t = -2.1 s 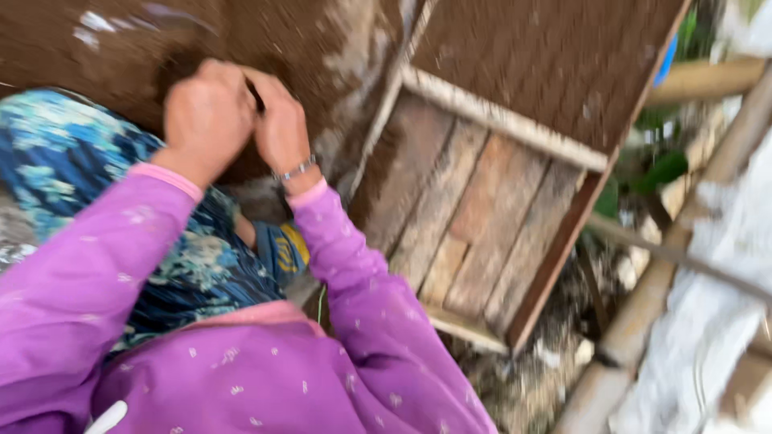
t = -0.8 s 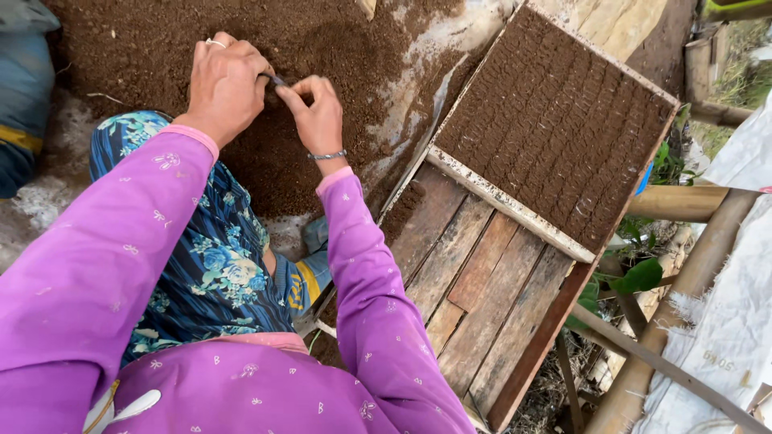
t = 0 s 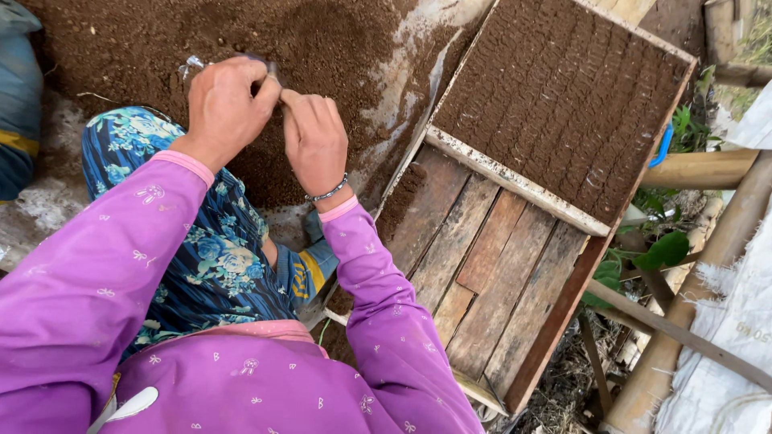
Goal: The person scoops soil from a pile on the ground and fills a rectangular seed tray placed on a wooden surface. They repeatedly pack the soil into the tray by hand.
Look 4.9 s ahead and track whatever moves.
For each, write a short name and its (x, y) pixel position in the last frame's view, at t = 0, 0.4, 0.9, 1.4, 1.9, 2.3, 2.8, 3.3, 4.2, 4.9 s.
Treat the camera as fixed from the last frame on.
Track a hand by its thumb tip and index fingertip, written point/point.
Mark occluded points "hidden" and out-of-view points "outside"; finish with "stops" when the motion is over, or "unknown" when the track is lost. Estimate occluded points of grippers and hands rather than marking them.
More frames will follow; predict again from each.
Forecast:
small plastic seedling bag: (277, 92) (287, 128) (296, 129) (296, 120) (272, 120) (289, 119) (315, 137) (413, 161) hidden hidden
small plastic seedling bag: hidden hidden hidden hidden hidden hidden hidden hidden (279, 69) (295, 130)
left hand: (271, 89)/(261, 104) (277, 129)/(289, 126) (287, 136)/(299, 133) (292, 148)/(289, 133) (279, 113)/(267, 120) (279, 128)/(273, 128) (307, 136)/(297, 131) unknown
right hand: (292, 119)/(286, 106) (309, 128)/(304, 124) (344, 78)/(333, 77) (327, 119)/(322, 101) (309, 122)/(316, 116) (337, 111)/(323, 98) (313, 151)/(313, 126) (413, 166)/(415, 159) (276, 85)/(289, 93) (294, 144)/(300, 142)

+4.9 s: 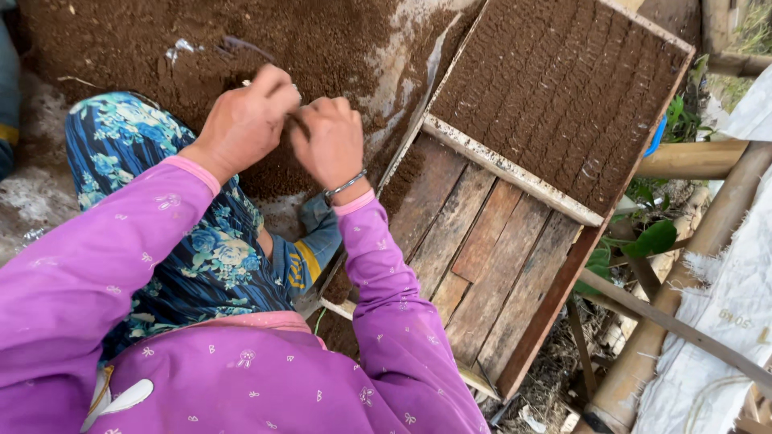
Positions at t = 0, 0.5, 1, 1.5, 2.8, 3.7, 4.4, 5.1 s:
small plastic seedling bag: (293, 118) (282, 125) (284, 126) (289, 124) (292, 101) (298, 96) (287, 97) (337, 119)
left hand: (279, 113)/(282, 110) (271, 115)/(288, 128) (279, 143)/(277, 127) (284, 128)/(309, 116) (279, 109)/(284, 113) (285, 115)/(289, 101) (277, 101)/(269, 107) (317, 111)/(301, 102)
right hand: (292, 132)/(298, 130) (307, 108)/(320, 107) (367, 86)/(353, 66) (275, 147)/(283, 130) (314, 41)/(320, 41) (284, 113)/(286, 102) (346, 90)/(332, 85) (344, 136)/(345, 110)

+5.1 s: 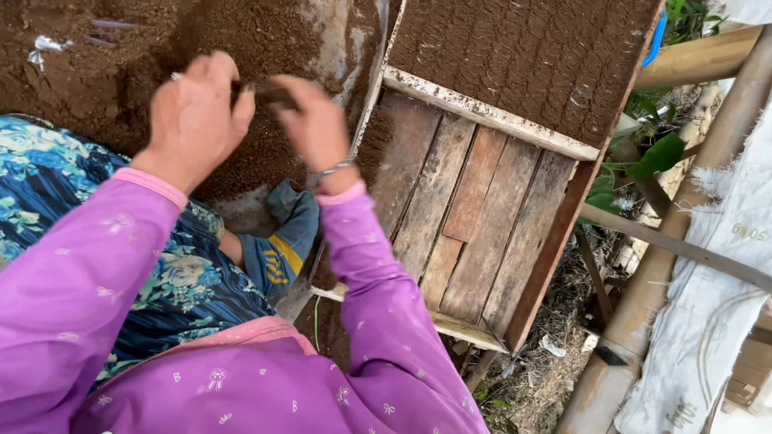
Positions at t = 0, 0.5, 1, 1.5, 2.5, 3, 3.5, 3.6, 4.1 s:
small plastic seedling bag: (273, 94) (376, 105) hidden hidden hidden hidden hidden hidden hidden
small plastic seedling bag: hidden hidden (132, 33) (159, 30) (191, 88) (199, 76) (217, 100) stops
left hand: (242, 91)/(221, 83) (136, 20)/(126, 34) (136, 43)/(141, 34) (164, 55)/(136, 45) (182, 82)/(181, 78) (175, 69)/(205, 77) (217, 123)/(214, 111) (221, 125)/(215, 114) (197, 98)/(186, 91)
right hand: (287, 112)/(280, 81) (379, 111)/(382, 104) (157, 40)/(148, 36) (166, 53)/(194, 49) (204, 130)/(211, 114) outside (292, 13)/(259, 11) (290, 23)/(250, 14) (212, 118)/(211, 104)

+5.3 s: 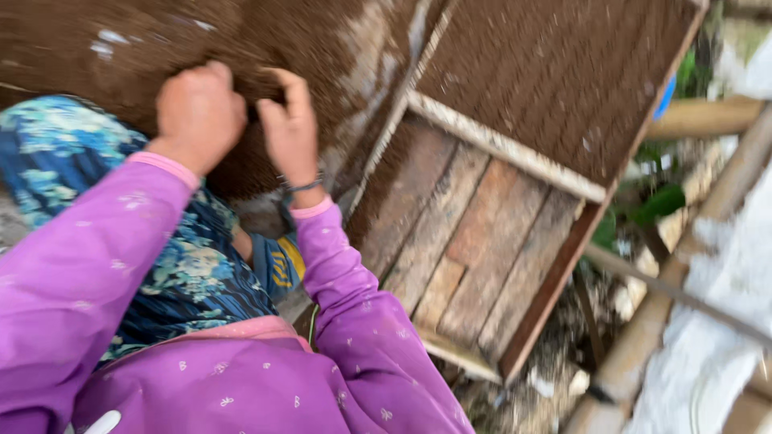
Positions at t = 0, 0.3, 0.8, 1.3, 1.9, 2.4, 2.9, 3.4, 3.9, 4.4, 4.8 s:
small plastic seedling bag: (251, 102) (263, 118) (416, 113) (397, 118) hidden hidden hidden hidden hidden hidden hidden
left hand: (226, 98)/(216, 95) (249, 119)/(239, 116) (268, 107)/(263, 90) (273, 127)/(272, 118) (286, 138)/(283, 130) (270, 102)/(270, 94) (258, 115)/(253, 116) (219, 113)/(218, 103) (251, 81)/(250, 70) outside (179, 22)/(178, 6)
right hand: (261, 106)/(255, 78) (266, 138)/(259, 105) (424, 126)/(423, 104) (405, 118)/(400, 115) (405, 122)/(397, 122) (405, 133)/(396, 129) (357, 253)/(370, 240) (416, 112)/(412, 103) (404, 118)/(395, 118) (409, 115)/(399, 113) (203, 29)/(194, 4)

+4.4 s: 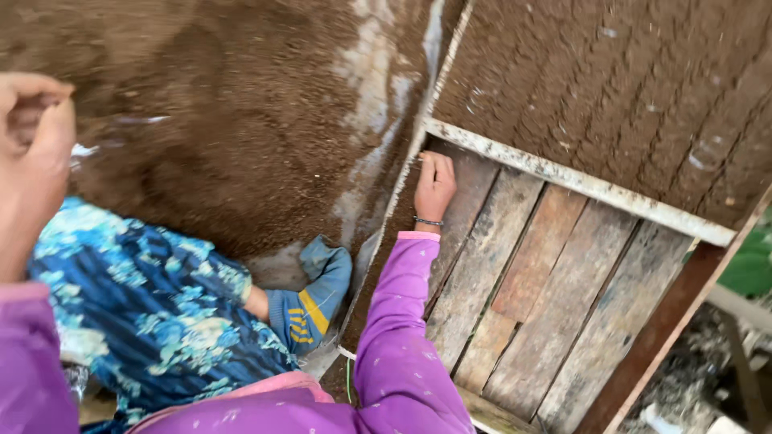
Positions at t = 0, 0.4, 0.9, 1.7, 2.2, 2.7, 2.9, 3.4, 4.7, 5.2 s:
small plastic seedling bag: hidden (143, 101) (162, 104) (191, 166) (221, 170) (241, 160) (233, 161) (200, 170) (434, 138) (419, 126)
left hand: (69, 114)/(72, 98) (147, 115)/(146, 98) (153, 111)/(139, 100) (176, 165)/(176, 166) (198, 163)/(228, 175) (238, 186)/(235, 177) (232, 184)/(224, 164) (199, 162)/(184, 176) unknown
right hand: (433, 158)/(422, 155) (170, 119)/(161, 93) (171, 127)/(202, 129) (215, 195)/(221, 185) (210, 72)/(240, 66) (268, 110)/(275, 75) (201, 193)/(186, 175) (243, 155)/(248, 139) (440, 152)/(436, 131) (411, 143)/(422, 130)

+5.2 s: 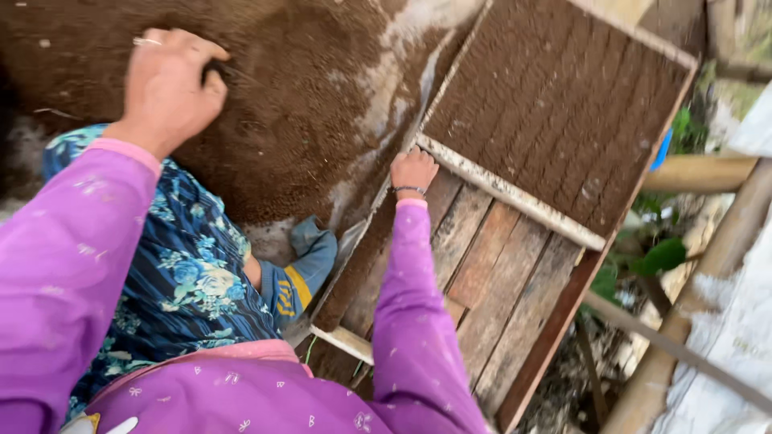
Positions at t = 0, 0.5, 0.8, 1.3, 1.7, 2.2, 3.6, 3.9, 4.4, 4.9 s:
small plastic seedling bag: hidden (242, 74) (265, 82) (259, 108) (280, 142) (259, 145) (272, 132) (264, 138) (271, 135) (318, 174)
left hand: (221, 82)/(231, 63) (234, 79)/(238, 78) (261, 91)/(243, 87) (251, 111)/(240, 127) (268, 146)/(271, 147) (242, 136)/(258, 150) (256, 131)/(244, 135) (256, 144)/(249, 137) (260, 134)/(249, 133) (326, 154)/(311, 153)
right hand: (402, 161)/(411, 154) (246, 89)/(261, 98) (264, 100)/(279, 103) (277, 132)/(265, 118) (284, 162)/(287, 154) (299, 123)/(305, 145) (313, 94)/(307, 104) (315, 112)/(296, 100) (281, 117)/(287, 95) (312, 187)/(313, 174)

